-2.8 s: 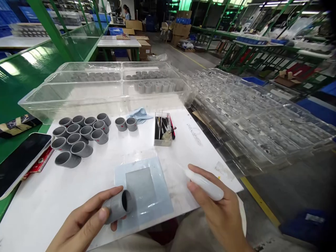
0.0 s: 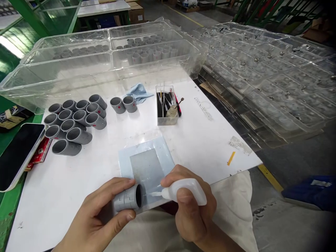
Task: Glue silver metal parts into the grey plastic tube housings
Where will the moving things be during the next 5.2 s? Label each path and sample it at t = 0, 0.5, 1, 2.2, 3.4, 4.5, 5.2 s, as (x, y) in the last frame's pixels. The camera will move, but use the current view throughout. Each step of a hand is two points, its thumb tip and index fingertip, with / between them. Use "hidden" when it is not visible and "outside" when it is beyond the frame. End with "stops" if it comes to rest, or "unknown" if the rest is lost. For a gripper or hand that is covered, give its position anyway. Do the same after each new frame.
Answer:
white glue bottle: (185, 192) (181, 190) (179, 190) (179, 188) (190, 191) (178, 184) (183, 182)
left hand: (131, 208)/(134, 183) (133, 208)/(135, 183) (131, 208)/(134, 183) (132, 207)/(136, 185) (130, 207)/(132, 184) (125, 205)/(133, 187) (127, 206)/(131, 184)
right hand: (176, 190)/(162, 188) (175, 188)/(161, 187) (173, 187)/(160, 187) (174, 187)/(161, 183) (190, 191)/(169, 183) (172, 183)/(159, 184) (180, 181)/(165, 180)

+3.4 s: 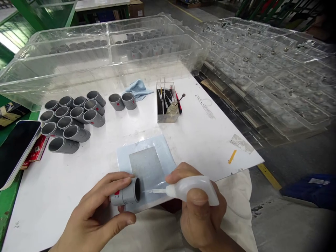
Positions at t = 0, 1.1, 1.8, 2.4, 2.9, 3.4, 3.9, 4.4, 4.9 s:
grey plastic tube housing: (125, 192) (126, 194) (127, 196) (128, 197) (128, 198) (128, 198) (130, 195) stops
white glue bottle: (193, 190) (180, 184) (184, 182) (184, 179) (182, 180) (184, 183) (186, 179) (184, 179) (182, 179)
left hand: (129, 206)/(131, 182) (124, 203)/(132, 186) (127, 205)/(130, 182) (128, 209)/(129, 186) (129, 209)/(129, 185) (129, 208)/(132, 187) (126, 207)/(132, 203) (124, 208)/(131, 204) (126, 208)/(133, 206)
right hand: (192, 190)/(169, 181) (173, 181)/(159, 182) (181, 180)/(165, 179) (180, 177)/(165, 176) (177, 176)/(163, 181) (181, 177)/(165, 184) (184, 177)/(167, 177) (180, 175)/(163, 174) (176, 173)/(163, 180)

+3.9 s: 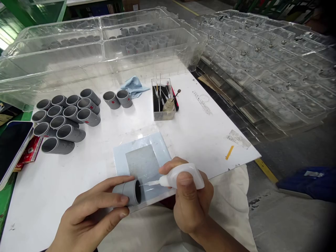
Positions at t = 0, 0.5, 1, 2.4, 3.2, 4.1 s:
white glue bottle: (182, 177) (178, 177) (177, 177) (174, 183) (169, 180) (175, 176)
left hand: (122, 206)/(128, 203) (121, 207)/(127, 203) (123, 208)/(130, 205) (115, 199)/(120, 204) (115, 199)/(120, 203) (117, 198)/(120, 199)
right hand: (180, 174)/(163, 176) (175, 173)/(158, 173) (171, 170)/(159, 178) (164, 179)/(153, 190) (158, 175)/(151, 186) (168, 171)/(155, 180)

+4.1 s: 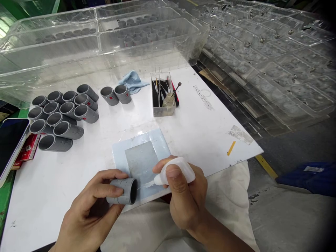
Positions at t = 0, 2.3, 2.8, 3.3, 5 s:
grey plastic tube housing: (122, 191) hidden hidden (120, 182) (124, 188)
white glue bottle: (175, 173) (210, 99) (198, 100) stops
silver metal part: hidden hidden (304, 96) (258, 113) (168, 174)
right hand: (168, 167)/(155, 177) (212, 102)/(219, 83) (293, 105)/(301, 104) (265, 119)/(261, 112) (177, 178)/(166, 168)

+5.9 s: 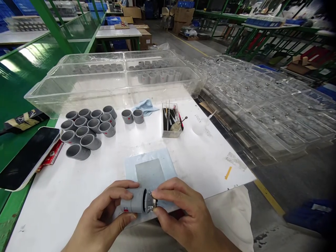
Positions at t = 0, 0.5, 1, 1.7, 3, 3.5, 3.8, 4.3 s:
grey plastic tube housing: (133, 200) (133, 201) (132, 201) (133, 204) (139, 180) (143, 183) stops
silver metal part: (151, 202) (152, 201) (149, 202) (149, 204) (139, 180) (145, 182) stops
thin metal rod tool: (183, 120) (183, 120) (183, 120) (183, 120) (183, 120) (183, 120) (183, 120) (176, 120)
left hand: (133, 209)/(129, 199) (132, 207)/(130, 187) (132, 208)/(131, 188) (132, 209)/(131, 190) (147, 184)/(146, 164) (152, 184)/(146, 177) (149, 184)/(146, 179) (145, 184)/(145, 177)
right hand: (159, 207)/(152, 197) (161, 207)/(154, 197) (158, 207)/(151, 199) (159, 206)/(151, 202) (165, 195)/(148, 181) (200, 120)/(202, 124) (199, 119)/(208, 110) (179, 115)/(180, 119)

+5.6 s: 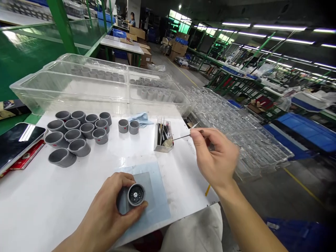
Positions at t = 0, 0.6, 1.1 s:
grey plastic tube housing: (136, 195) (135, 200) (139, 206)
thin metal rod tool: (183, 137) (172, 193) (151, 202)
left hand: (140, 199)/(133, 191) (134, 204)/(135, 192) (133, 210)/(144, 196)
right hand: (193, 132)/(190, 134) (180, 194)/(177, 189) (150, 206)/(145, 207)

